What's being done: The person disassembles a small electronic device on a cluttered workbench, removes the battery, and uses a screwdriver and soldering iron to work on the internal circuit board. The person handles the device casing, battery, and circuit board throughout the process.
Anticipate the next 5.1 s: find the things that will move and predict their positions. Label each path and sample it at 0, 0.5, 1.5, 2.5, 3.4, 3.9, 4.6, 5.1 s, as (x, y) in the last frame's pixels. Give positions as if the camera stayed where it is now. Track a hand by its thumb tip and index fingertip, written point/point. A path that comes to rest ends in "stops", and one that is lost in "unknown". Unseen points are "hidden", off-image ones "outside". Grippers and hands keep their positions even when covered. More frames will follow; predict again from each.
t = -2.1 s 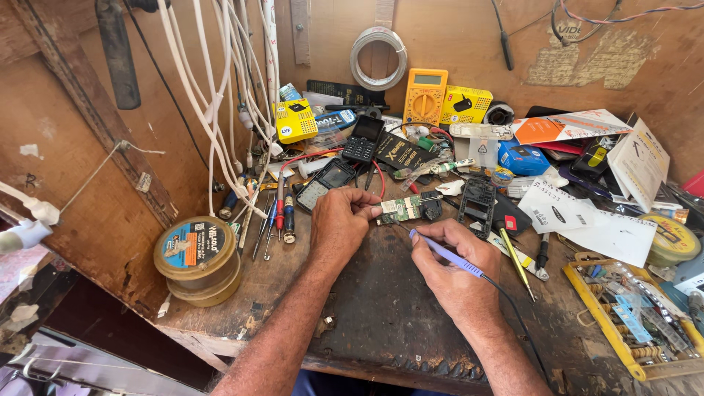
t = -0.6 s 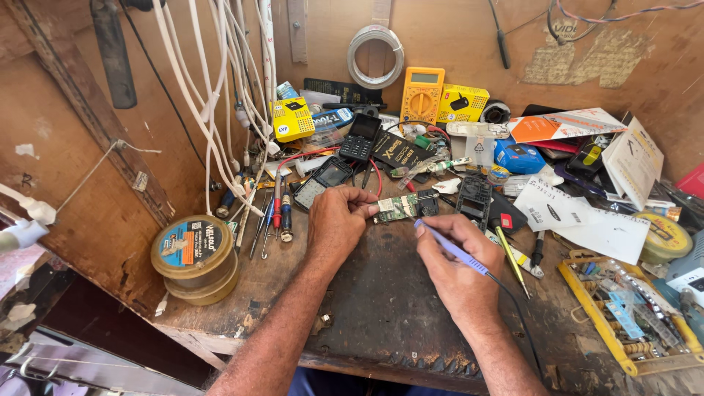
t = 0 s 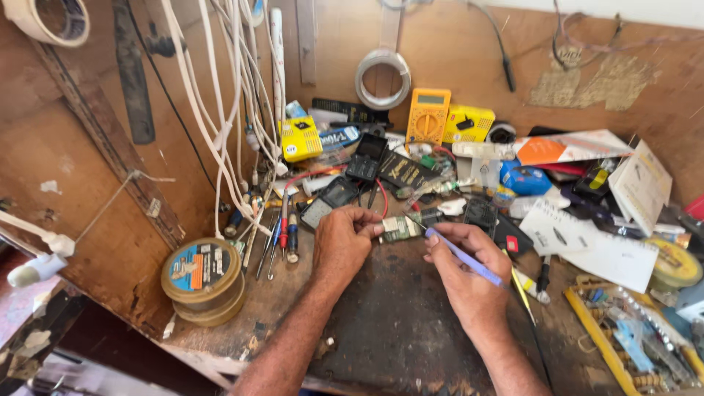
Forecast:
purple-handled soldering iron: (462, 255) (457, 263) stops
right hand: (433, 237)/(434, 227) (423, 249)/(427, 248) stops

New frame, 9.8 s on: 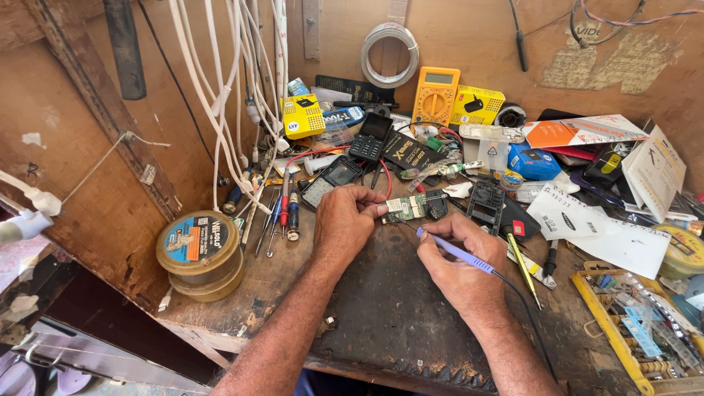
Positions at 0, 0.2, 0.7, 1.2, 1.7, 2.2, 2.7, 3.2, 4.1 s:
purple-handled soldering iron: (455, 251) (455, 251) (455, 250) (456, 250) (455, 250) (455, 251) (455, 252) (456, 248) (624, 283)
right hand: (423, 236)/(427, 232) (423, 236)/(428, 232) (423, 234)/(428, 230) (423, 234)/(427, 230) (423, 235)/(427, 231) (424, 236)/(428, 231) (423, 236)/(427, 232) (425, 233)/(430, 228) (554, 245)/(557, 239)

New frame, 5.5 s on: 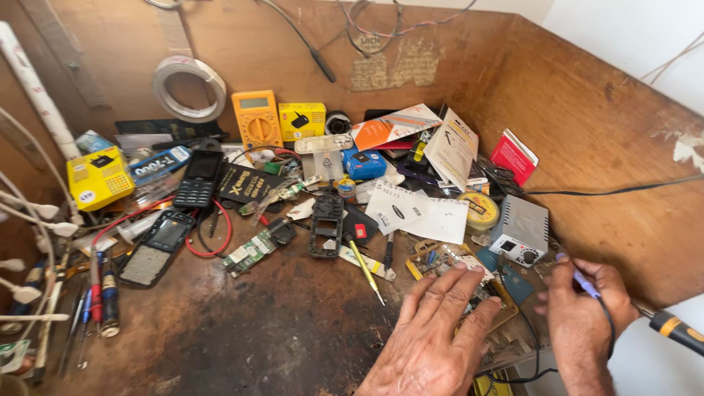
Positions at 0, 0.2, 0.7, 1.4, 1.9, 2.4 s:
purple-handled soldering iron: (583, 280) (592, 277) (562, 272) stops
green phone circuit board: (257, 247) (257, 247) (257, 247) (270, 242) (266, 270) (266, 269)
left hand: (476, 342)/(491, 300) (472, 362)/(477, 306) (328, 301)/(317, 262) (276, 258)/(263, 227) (272, 281)/(264, 238) (273, 282)/(259, 239)
right hand: (561, 258)/(567, 265) (569, 250)/(558, 268) (543, 256)/(532, 269) (364, 296)/(376, 285) (362, 294)/(374, 285) (360, 298)/(367, 291)

